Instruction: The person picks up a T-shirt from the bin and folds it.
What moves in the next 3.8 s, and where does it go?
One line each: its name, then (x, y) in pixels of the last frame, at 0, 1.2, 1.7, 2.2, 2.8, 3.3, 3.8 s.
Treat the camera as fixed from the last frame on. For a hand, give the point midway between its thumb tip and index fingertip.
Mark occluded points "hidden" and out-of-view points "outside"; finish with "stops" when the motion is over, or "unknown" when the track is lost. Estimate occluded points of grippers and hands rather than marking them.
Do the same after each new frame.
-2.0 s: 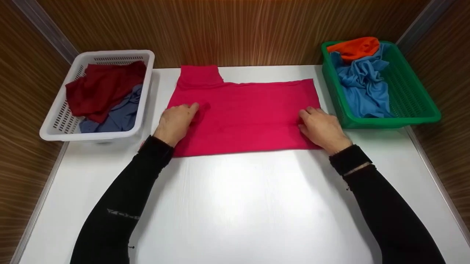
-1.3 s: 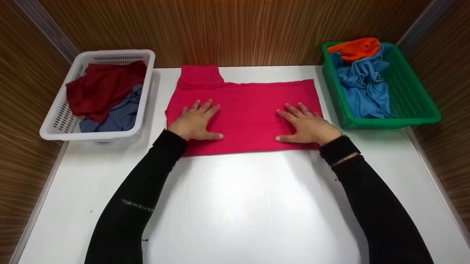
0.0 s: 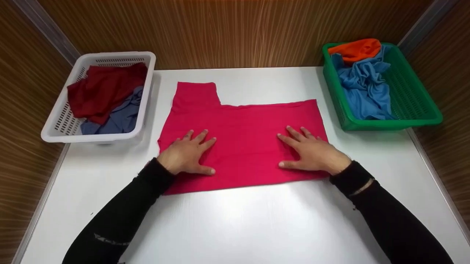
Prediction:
bright pink T-shirt: (242, 144) (244, 144) (245, 144) (245, 139) (245, 134) (245, 136) (245, 144)
left hand: (219, 152) (215, 92) (203, 87) (200, 76) (203, 76) (205, 94) (204, 116)
right hand: (284, 148) (294, 105) (298, 103) (303, 96) (304, 94) (306, 99) (312, 109)

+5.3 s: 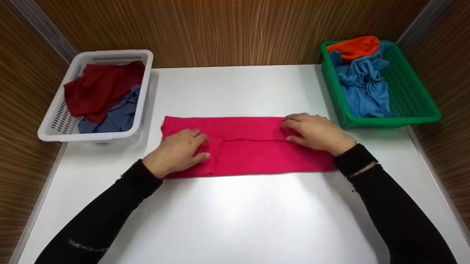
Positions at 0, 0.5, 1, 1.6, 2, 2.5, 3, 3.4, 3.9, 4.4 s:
bright pink T-shirt: (246, 145) (246, 141) (244, 135) (241, 134) (240, 134) (241, 134) (242, 135) stops
left hand: (211, 150) (219, 148) (217, 134) (223, 130) (232, 135) (230, 131) (234, 131) (238, 133) (239, 130) (241, 137)
right hand: (289, 133) (278, 142) (274, 142) (269, 147) (267, 151) (260, 155) (261, 159) (259, 161) (253, 163) (258, 164)

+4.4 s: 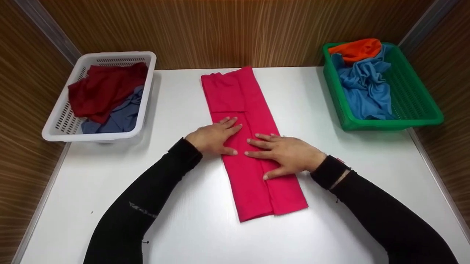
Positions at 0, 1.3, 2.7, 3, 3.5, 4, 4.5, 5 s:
bright pink T-shirt: (247, 137) (245, 130) (246, 127) (245, 121) (245, 120) (245, 119) (244, 116) (244, 115)
left hand: (243, 138) (237, 137) (239, 174) (235, 156) (233, 146) (229, 115) (227, 108) (229, 104)
right hand: (259, 165) (259, 156) (272, 166) (278, 150) (281, 143) (278, 115) (272, 107) (269, 104)

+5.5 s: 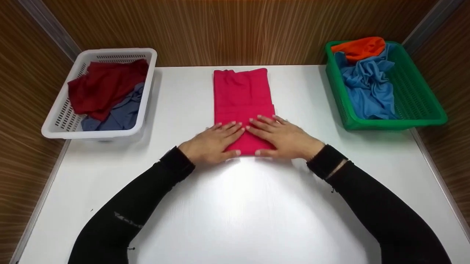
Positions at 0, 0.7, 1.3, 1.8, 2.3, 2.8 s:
bright pink T-shirt: (245, 113) (244, 110) (248, 117) (249, 125) stops
left hand: (245, 139) (233, 138) (234, 116) (233, 102) (231, 100) unknown
right hand: (257, 139) (268, 139) (277, 112) (270, 96) (266, 94) unknown

